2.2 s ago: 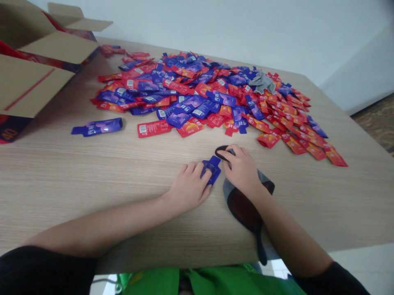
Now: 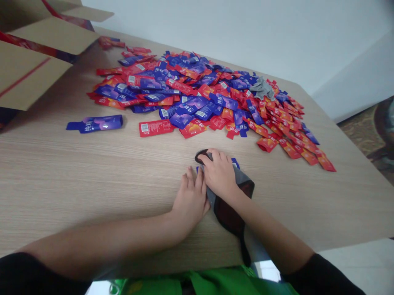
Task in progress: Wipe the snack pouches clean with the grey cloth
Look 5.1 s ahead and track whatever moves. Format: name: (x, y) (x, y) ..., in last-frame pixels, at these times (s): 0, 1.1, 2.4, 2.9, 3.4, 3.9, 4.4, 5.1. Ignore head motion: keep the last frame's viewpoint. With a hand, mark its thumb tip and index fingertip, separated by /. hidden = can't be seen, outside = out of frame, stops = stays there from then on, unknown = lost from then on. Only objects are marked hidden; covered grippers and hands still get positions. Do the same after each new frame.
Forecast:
blue snack pouch: (219, 167) (218, 168) (216, 167) (223, 161) (221, 104) (204, 71) hidden hidden
grey and maroon cloth with black trim: (231, 205) (238, 198) (238, 189) (262, 112) (238, 114) (238, 110) stops
light grey cloth: (262, 88) (262, 88) (262, 88) (262, 88) (262, 88) (257, 87) (266, 91) (237, 169)
red snack pouch: hidden hidden hidden hidden hidden hidden (185, 90) (196, 78)
left hand: (208, 197)/(205, 175) (210, 192)/(208, 171) (205, 177)/(204, 172) (217, 167)/(216, 157) (218, 106)/(218, 103) (203, 65)/(201, 70) (179, 88)/(183, 81) (200, 79)/(195, 81)
right hand: (205, 166)/(199, 158) (229, 152)/(222, 143) (232, 156)/(223, 151) (261, 84)/(256, 75) (244, 83)/(237, 82) (260, 83)/(262, 82) (274, 81)/(264, 76) (228, 170)/(224, 154)

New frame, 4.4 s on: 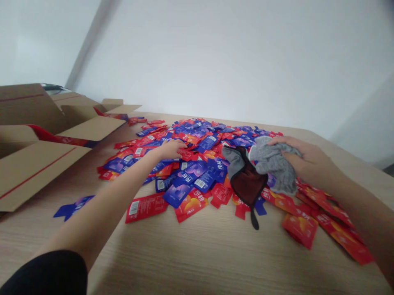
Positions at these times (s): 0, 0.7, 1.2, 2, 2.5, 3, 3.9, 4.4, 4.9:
light grey cloth: (275, 162) (266, 284) outside (216, 293) (221, 268) (243, 270) (217, 283) (258, 274) (273, 286)
red snack pouch: (188, 155) (194, 152) (215, 266) (212, 277) (210, 283) (225, 282) outside outside outside
left hand: (182, 155)/(187, 147) (198, 153)/(193, 154) (204, 259)/(200, 216) outside/(204, 293) outside/(207, 281) outside/(211, 285) outside outside outside
right hand: (282, 151)/(267, 145) (250, 288)/(239, 248) outside/(263, 282) (207, 275)/(201, 245) (216, 272)/(210, 241) (244, 279)/(238, 242) (211, 287)/(199, 261) (252, 278)/(240, 248) (277, 292)/(259, 259)

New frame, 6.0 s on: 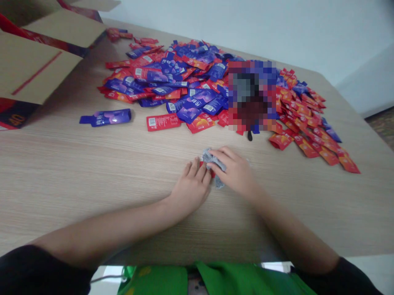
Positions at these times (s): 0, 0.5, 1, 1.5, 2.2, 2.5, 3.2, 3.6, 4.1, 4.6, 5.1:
light grey cloth: (215, 166) (246, 169) (224, 166) (246, 170) (225, 172) (248, 177) (253, 195) (251, 189) (262, 156) (266, 158) (266, 158)
red snack pouch: (213, 170) (225, 168) (218, 170) (225, 168) (223, 166) (224, 165) (225, 166) (220, 164) (226, 157) (215, 142) (208, 132)
left hand: (207, 183)/(210, 169) (205, 180)/(210, 167) (207, 185)/(209, 169) (204, 182)/(209, 170) (204, 181)/(209, 170) (205, 181)/(209, 170) (209, 183)/(212, 171) (213, 171)/(213, 157) (217, 160)/(214, 170) (208, 146)/(205, 154) (200, 137)/(192, 149)
right hand: (214, 162)/(209, 153) (245, 162)/(239, 159) (223, 163)/(215, 155) (246, 169)/(239, 161) (224, 175)/(216, 169) (244, 172)/(239, 168) (243, 178)/(239, 166) (241, 175)/(232, 167) (249, 155)/(247, 143) (239, 150)/(229, 142) (205, 190)/(203, 166)

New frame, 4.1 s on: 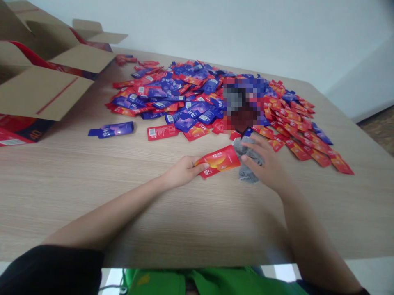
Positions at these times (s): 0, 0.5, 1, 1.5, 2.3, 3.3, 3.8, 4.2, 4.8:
light grey cloth: (249, 159) (250, 160) (250, 160) (253, 159) (214, 168) (218, 150) (233, 152) (228, 148) (239, 158)
red snack pouch: (218, 161) (207, 148) (200, 140) (215, 177) (209, 177) (210, 164) (216, 163) stops
left hand: (210, 165)/(208, 175) (201, 152)/(198, 159) (193, 144)/(186, 156) (201, 180)/(210, 171) (201, 195)/(202, 183) (207, 180)/(208, 165) (206, 181)/(207, 165) (207, 184)/(211, 166) (202, 184)/(209, 171)
right hand: (239, 159)/(237, 148) (228, 155)/(220, 148) (200, 195)/(199, 171) (241, 171)/(240, 157) (215, 178)/(205, 170) (211, 160)/(211, 157) (228, 156)/(228, 158) (229, 148)/(228, 142) (235, 161)/(232, 160)

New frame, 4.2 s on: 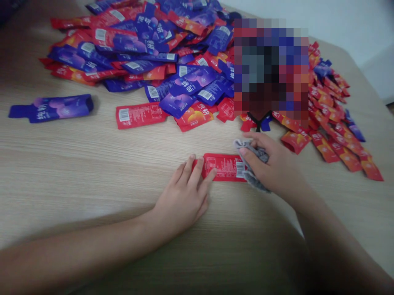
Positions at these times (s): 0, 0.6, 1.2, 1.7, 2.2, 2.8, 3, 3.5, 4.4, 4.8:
light grey cloth: (255, 163) (265, 173) (250, 176) (263, 185) (276, 196) (293, 205) (299, 210) (308, 215) (280, 209) (282, 208)
red snack pouch: (223, 167) (223, 166) (211, 166) (221, 164) (221, 162) (223, 171) (222, 163) (217, 165) stops
left hand: (207, 194)/(214, 170) (200, 195)/(210, 176) (196, 191)/(204, 171) (196, 191)/(205, 172) (197, 191)/(204, 172) (218, 188)/(219, 184) (217, 168)/(229, 155) (207, 165)/(203, 154) (210, 173)/(218, 153) (209, 171)/(215, 150)
right hand: (243, 149)/(241, 138) (247, 163)/(242, 161) (210, 174)/(206, 172) (242, 170)/(238, 169) (244, 170)/(241, 167) (261, 165)/(254, 154) (265, 167)/(256, 158) (268, 169)/(258, 161) (235, 173)/(231, 166) (239, 174)/(233, 168)

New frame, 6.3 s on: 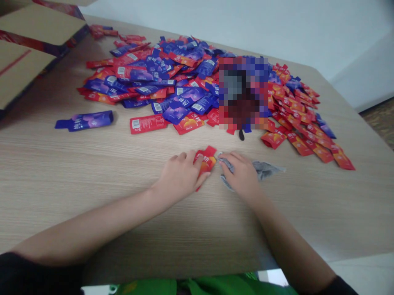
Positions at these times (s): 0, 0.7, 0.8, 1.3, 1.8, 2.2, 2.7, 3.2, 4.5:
light grey cloth: (243, 170) (252, 169) (249, 170) (247, 169) (227, 166) (246, 169) (231, 169) (237, 166) (249, 177)
red snack pouch: (203, 166) (220, 168) (219, 168) (217, 169) (206, 170) (216, 169) (209, 172) (214, 168) (217, 169)
left hand: (209, 173)/(201, 161) (208, 183)/(205, 166) (207, 182)/(206, 166) (202, 190)/(201, 169) (202, 189)/(202, 169) (198, 186)/(202, 170) stops
right hand: (223, 161)/(218, 157) (239, 158)/(236, 153) (234, 160)/(230, 156) (236, 159)/(232, 154) (208, 167)/(207, 154) (233, 165)/(227, 155) (212, 168)/(207, 161) (225, 162)/(219, 154) (235, 172)/(227, 163)

